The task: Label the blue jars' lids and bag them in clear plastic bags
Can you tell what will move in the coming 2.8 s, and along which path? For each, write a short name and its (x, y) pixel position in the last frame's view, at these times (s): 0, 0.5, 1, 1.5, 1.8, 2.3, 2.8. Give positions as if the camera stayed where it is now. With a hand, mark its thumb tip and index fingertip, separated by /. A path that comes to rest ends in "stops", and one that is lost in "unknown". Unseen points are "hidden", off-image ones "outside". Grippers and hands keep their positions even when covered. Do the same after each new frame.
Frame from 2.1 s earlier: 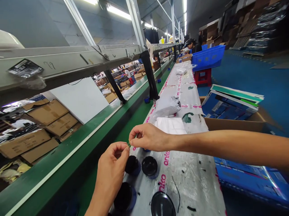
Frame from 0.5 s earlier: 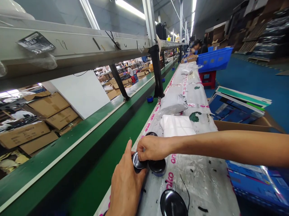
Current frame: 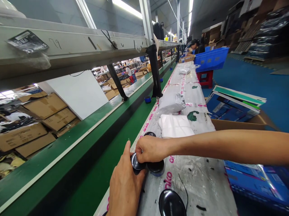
blue jar with black lid: (133, 198) (133, 198) (133, 198) (133, 198) (133, 198) (123, 202) (118, 203)
left hand: (140, 167)/(128, 142) (139, 167)/(128, 142) (140, 166)/(126, 144) (128, 168)/(121, 154) (123, 176)/(111, 159) (125, 206)/(124, 188) (121, 201)/(117, 186)
right hand: (140, 160)/(142, 163) (139, 160)/(141, 161) (138, 154)/(135, 152) (121, 157)/(121, 155) (122, 161)/(122, 161) (129, 189)/(129, 191) (125, 197)/(127, 196)

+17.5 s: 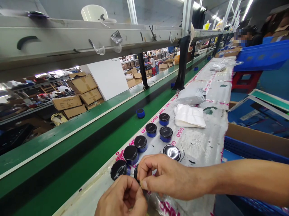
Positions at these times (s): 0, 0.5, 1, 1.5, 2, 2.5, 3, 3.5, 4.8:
blue jar with black lid: (119, 170) (119, 170) (131, 155) (124, 153) (125, 153) (125, 154) (125, 154) (122, 173) (113, 175)
right hand: (146, 188)/(143, 185) (136, 156)/(137, 157) (135, 151)/(134, 153) (131, 152)/(131, 155) (130, 151)/(130, 154) (131, 150)/(129, 154) (127, 150)/(128, 148) (126, 142)/(123, 139) (118, 173)/(118, 177)

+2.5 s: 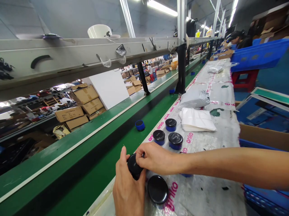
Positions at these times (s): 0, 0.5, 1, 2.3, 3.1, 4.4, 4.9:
blue jar with black lid: (135, 166) (136, 167) (134, 189) (122, 194) (123, 198) stops
left hand: (141, 163)/(124, 148) (141, 163)/(124, 150) (133, 169)/(129, 160) (129, 191)/(120, 184) (127, 195)/(121, 187) stops
right hand: (142, 161)/(140, 166) (138, 162)/(139, 159) (137, 152)/(133, 149) (131, 190)/(132, 195) (132, 190)/(130, 193) (133, 191)/(132, 195) (127, 196)/(129, 195)

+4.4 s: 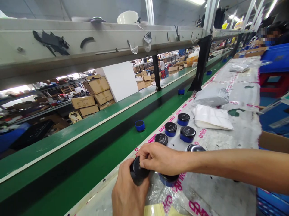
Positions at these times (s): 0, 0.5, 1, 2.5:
blue jar with black lid: (139, 170) (139, 171) (140, 170) (143, 156)
open blue jar: (140, 126) (140, 126) (140, 126) (133, 130)
left hand: (142, 169)/(136, 162) (142, 169)/(135, 162) (144, 168)/(134, 160) (147, 158)/(125, 144)
right hand: (147, 166)/(146, 167) (141, 168)/(143, 168) (140, 161)/(139, 155) (126, 130)/(126, 124)

